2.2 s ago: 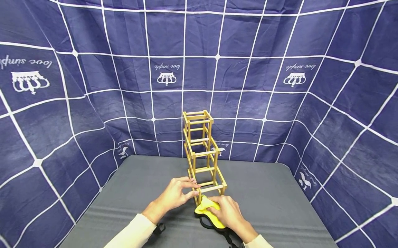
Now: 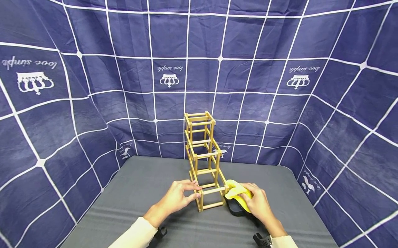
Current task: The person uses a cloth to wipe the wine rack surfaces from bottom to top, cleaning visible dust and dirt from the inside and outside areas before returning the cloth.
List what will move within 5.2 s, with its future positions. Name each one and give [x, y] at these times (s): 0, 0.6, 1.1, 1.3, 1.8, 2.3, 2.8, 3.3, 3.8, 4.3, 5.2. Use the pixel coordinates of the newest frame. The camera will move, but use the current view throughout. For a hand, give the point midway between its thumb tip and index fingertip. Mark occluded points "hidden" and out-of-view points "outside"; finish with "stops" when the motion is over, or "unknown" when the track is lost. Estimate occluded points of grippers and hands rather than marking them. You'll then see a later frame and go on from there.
yellow and black cloth: [238, 197] [222, 192] [214, 193] [220, 192] [223, 178] [226, 186] [218, 179] [217, 178] [203, 182] [201, 183] [199, 176]
left hand: [199, 194] [199, 195] [198, 195] [198, 195] [198, 195] [198, 195] [197, 196] [192, 162] stops
right hand: [236, 192] [219, 191] [208, 196] [216, 194] [222, 172] [222, 184] [216, 176] [214, 175] [196, 178] [197, 181] [197, 170]

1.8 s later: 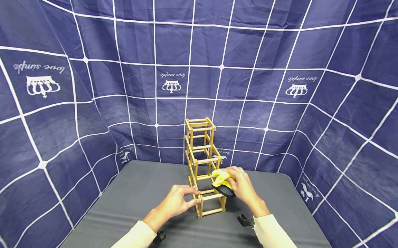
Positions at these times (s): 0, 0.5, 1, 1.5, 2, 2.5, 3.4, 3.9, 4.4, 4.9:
yellow and black cloth: [223, 183] [226, 192] [218, 184] [217, 183] [203, 186] [201, 188] [199, 181] [203, 179] [203, 181] [214, 176]
left hand: [198, 200] [198, 200] [197, 200] [193, 167] stops
right hand: [222, 177] [222, 189] [215, 181] [214, 180] [196, 182] [197, 186] [197, 175] [202, 171] [202, 175] [219, 169]

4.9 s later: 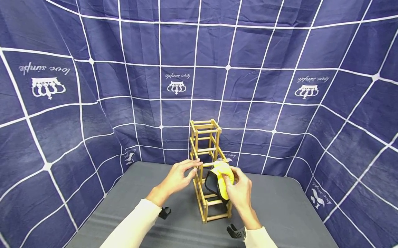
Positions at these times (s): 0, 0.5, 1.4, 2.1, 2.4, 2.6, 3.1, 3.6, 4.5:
yellow and black cloth: [220, 180] [225, 177] [229, 177] [211, 164] [217, 168] [216, 168] [217, 169] [226, 161] [229, 168]
left hand: [197, 169] [197, 168] [197, 170] [196, 169] [196, 169] [197, 170] [206, 201] [207, 210] [202, 214]
right hand: [225, 173] [225, 169] [232, 170] [203, 167] [213, 166] [212, 166] [213, 167] [226, 156] [224, 165]

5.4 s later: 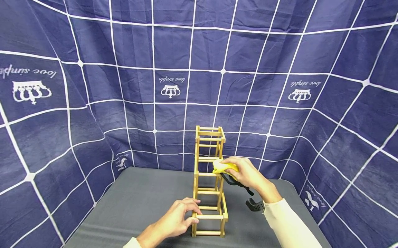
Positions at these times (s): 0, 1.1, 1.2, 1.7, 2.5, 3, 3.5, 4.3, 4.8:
yellow and black cloth: [226, 171] [195, 163] [195, 166] [209, 156] [207, 157] [207, 157] [204, 158] [220, 158] [221, 155]
right hand: [221, 169] [192, 161] [193, 164] [208, 154] [207, 154] [205, 153] [202, 153] [222, 153] [223, 150]

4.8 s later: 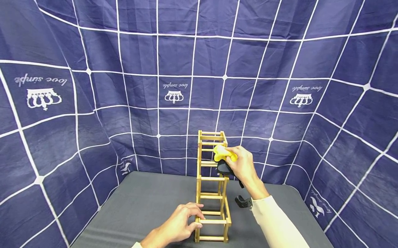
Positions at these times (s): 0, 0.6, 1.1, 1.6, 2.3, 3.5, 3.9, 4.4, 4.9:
yellow and black cloth: [224, 158] [209, 141] [216, 142] [225, 145] [251, 179] [242, 212] [244, 216] [231, 217] [192, 227]
stepped wooden wine rack: [212, 185] [212, 185] [212, 185] [213, 185] [209, 184] [211, 180] [218, 180] [228, 181] [232, 182]
left hand: [201, 227] [201, 227] [202, 228] [202, 227] [189, 222] [202, 226] [192, 222] [186, 211] [187, 207]
right hand: [225, 154] [209, 141] [216, 142] [226, 141] [259, 172] [248, 205] [246, 207] [228, 214] [194, 229]

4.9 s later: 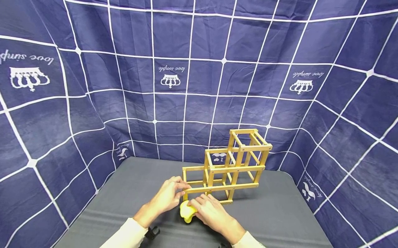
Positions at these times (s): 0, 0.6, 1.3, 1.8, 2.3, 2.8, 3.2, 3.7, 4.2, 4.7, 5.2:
yellow and black cloth: [188, 211] [185, 215] [228, 214] [209, 213] [188, 211] [187, 207] [189, 208] [212, 204] [212, 205] [218, 204] [236, 203]
right hand: [189, 214] [184, 219] [230, 219] [210, 217] [187, 213] [188, 210] [190, 210] [212, 211] [214, 210] [219, 211] [237, 210]

